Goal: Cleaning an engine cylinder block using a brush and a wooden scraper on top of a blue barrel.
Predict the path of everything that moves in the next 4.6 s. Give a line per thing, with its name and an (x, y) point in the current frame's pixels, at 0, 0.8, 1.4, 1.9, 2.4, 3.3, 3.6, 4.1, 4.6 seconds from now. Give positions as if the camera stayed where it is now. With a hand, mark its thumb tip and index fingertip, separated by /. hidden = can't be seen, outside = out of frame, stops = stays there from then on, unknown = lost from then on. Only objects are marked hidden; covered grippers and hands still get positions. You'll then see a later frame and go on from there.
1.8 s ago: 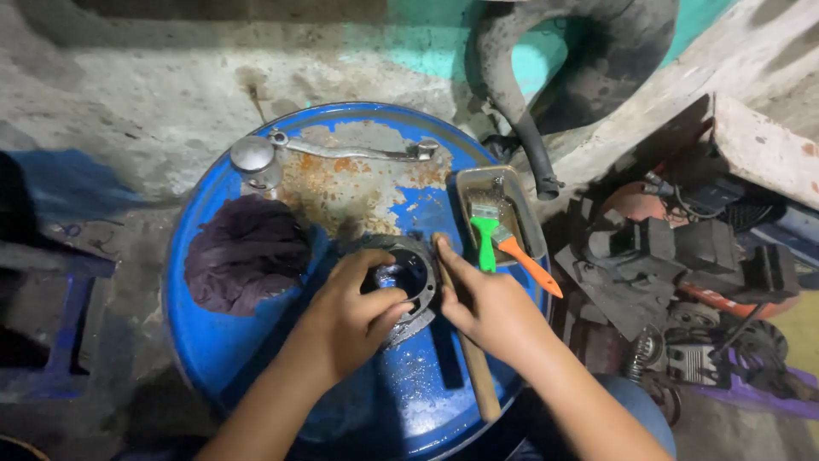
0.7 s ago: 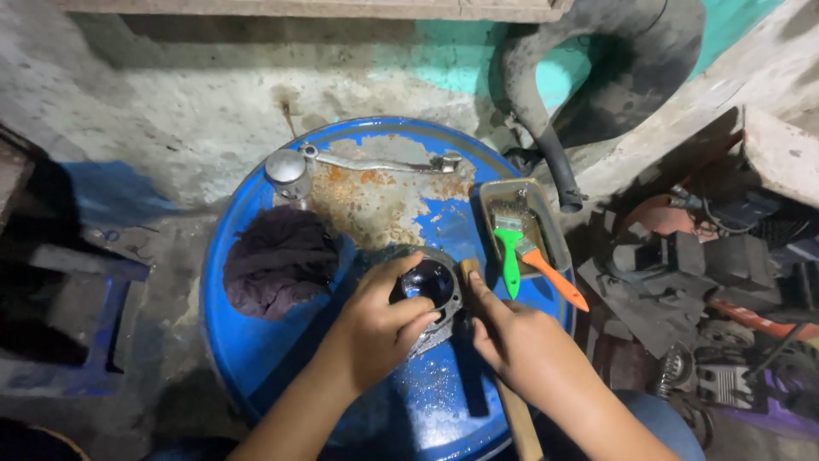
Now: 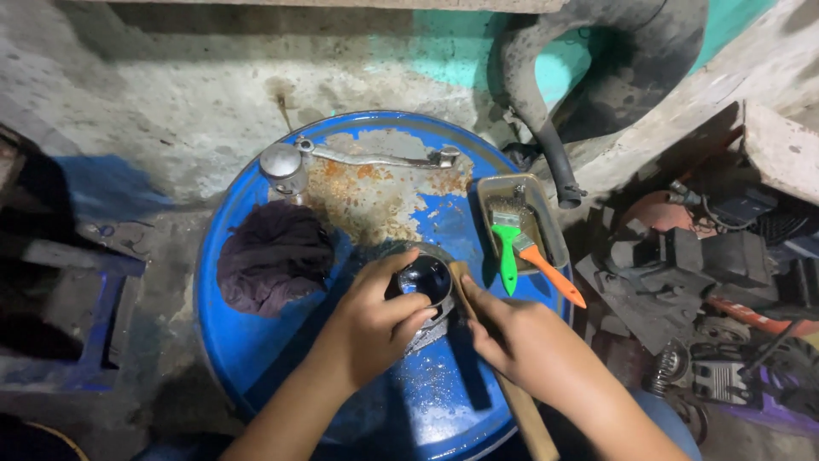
wooden-handled wire brush: (502, 365) (498, 352) (500, 358) (501, 348) (485, 324) (511, 351) (503, 356) (489, 337) (486, 329)
right hand: (469, 330)/(460, 275) (468, 320)/(458, 266) (470, 324)/(461, 270) (472, 313)/(461, 260) (461, 298)/(459, 249) (477, 312)/(467, 269) (472, 318)/(463, 268) (467, 308)/(459, 266) (465, 303)/(459, 260)

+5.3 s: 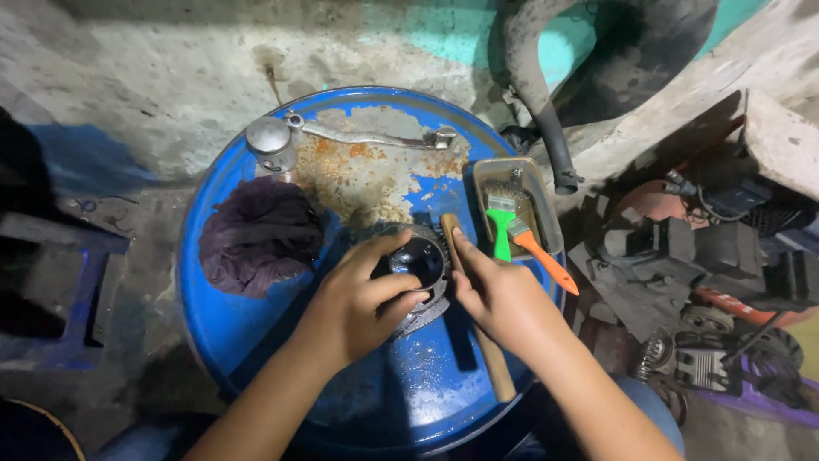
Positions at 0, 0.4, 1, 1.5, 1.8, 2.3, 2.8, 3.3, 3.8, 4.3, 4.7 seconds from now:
wooden-handled wire brush: (477, 307) (482, 328) (478, 315) (483, 328) (483, 308) (494, 337) (471, 332) (480, 315) (485, 341) (472, 310) (477, 310)
right hand: (457, 280)/(454, 228) (457, 294)/(457, 241) (460, 285)/(454, 242) (461, 292)/(450, 251) (458, 275)/(451, 231) (462, 303)/(454, 251) (454, 297)/(458, 246) (462, 284)/(453, 242) (461, 297)/(458, 249) (453, 274)/(452, 228) (456, 280)/(451, 238)

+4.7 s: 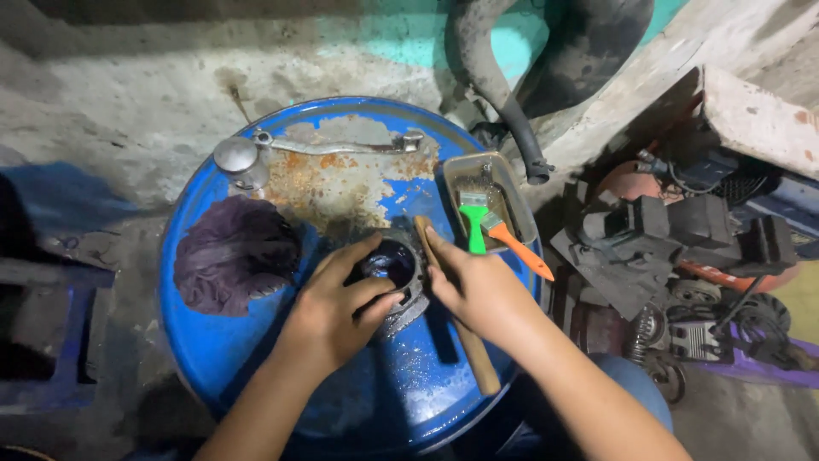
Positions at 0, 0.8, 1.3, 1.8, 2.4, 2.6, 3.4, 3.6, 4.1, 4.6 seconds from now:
wooden-handled wire brush: (456, 305) (465, 322) (464, 329) (469, 346) (449, 317) (452, 346) (445, 337) (449, 312) (445, 336) (451, 308)
right hand: (432, 277)/(424, 237) (438, 292)/(428, 250) (439, 300)/(435, 247) (443, 312)/(437, 256) (433, 293)/(432, 242) (428, 319)/(423, 268) (424, 310)/(428, 251) (433, 284)/(434, 235) (422, 312)/(418, 257) (434, 283)/(435, 232)

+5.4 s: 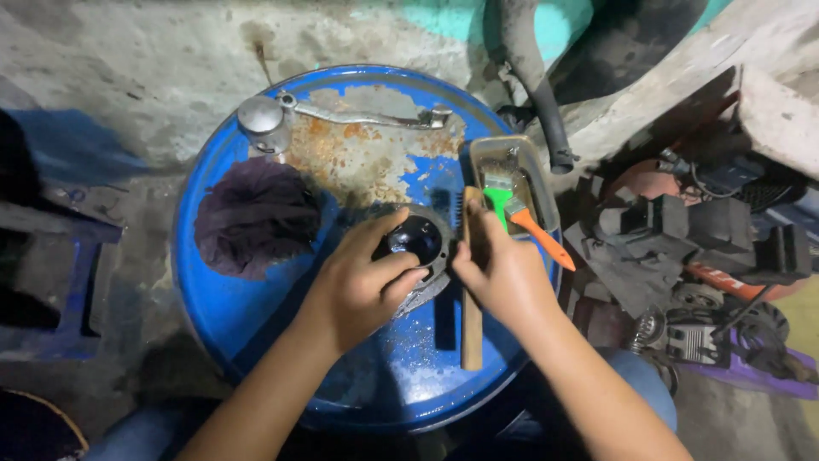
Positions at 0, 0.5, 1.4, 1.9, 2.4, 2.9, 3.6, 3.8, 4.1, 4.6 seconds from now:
wooden-handled wire brush: (472, 278) (470, 299) (461, 291) (470, 266) (466, 281) (457, 306) (441, 321) (442, 314) (440, 304) (456, 303)
right hand: (461, 251)/(468, 208) (449, 265)/(464, 233) (446, 267)/(460, 237) (455, 234)/(472, 211) (453, 252)/(466, 208) (437, 282)/(456, 243) (453, 294)/(459, 225) (455, 288)/(464, 217) (459, 284)/(472, 214) (457, 271)/(476, 213)

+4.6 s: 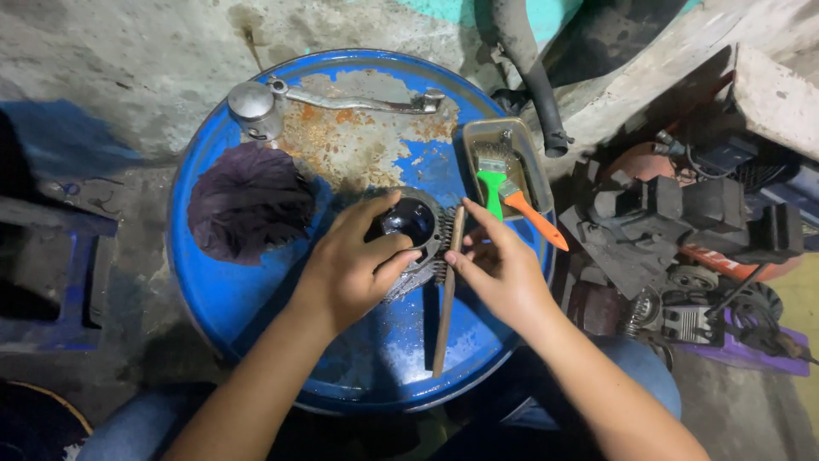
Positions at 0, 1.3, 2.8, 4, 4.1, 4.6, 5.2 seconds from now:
wooden-handled wire brush: (448, 291) (447, 280) (452, 263) (445, 296) (440, 307) (456, 272) (453, 291)
right hand: (449, 258)/(468, 201) (440, 237)/(453, 191) (448, 208)/(461, 187) (444, 241)/(452, 209) (437, 254)/(445, 216) (456, 218)/(467, 188) (438, 234)/(439, 190)

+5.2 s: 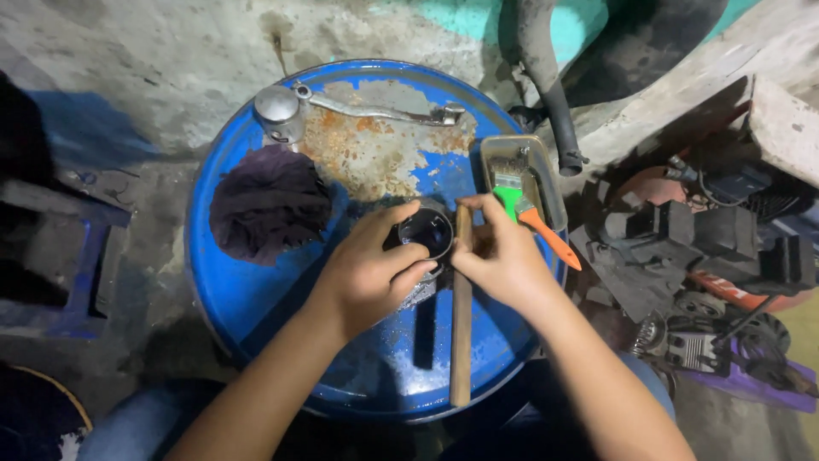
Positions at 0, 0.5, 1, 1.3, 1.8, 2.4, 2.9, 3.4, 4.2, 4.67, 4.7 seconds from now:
wooden-handled wire brush: (462, 305) (473, 280) (468, 285) (468, 280) (473, 317) (457, 326) (459, 284) (459, 307) (461, 286) (460, 306) (459, 315)
right hand: (451, 247)/(454, 204) (470, 230)/(476, 195) (465, 234)/(470, 194) (467, 230)/(473, 191) (460, 263)/(459, 220) (448, 269)/(453, 226) (460, 232)/(478, 199) (456, 257)/(467, 220) (467, 234)/(480, 201) (459, 247)/(466, 209) (455, 254)/(459, 214)

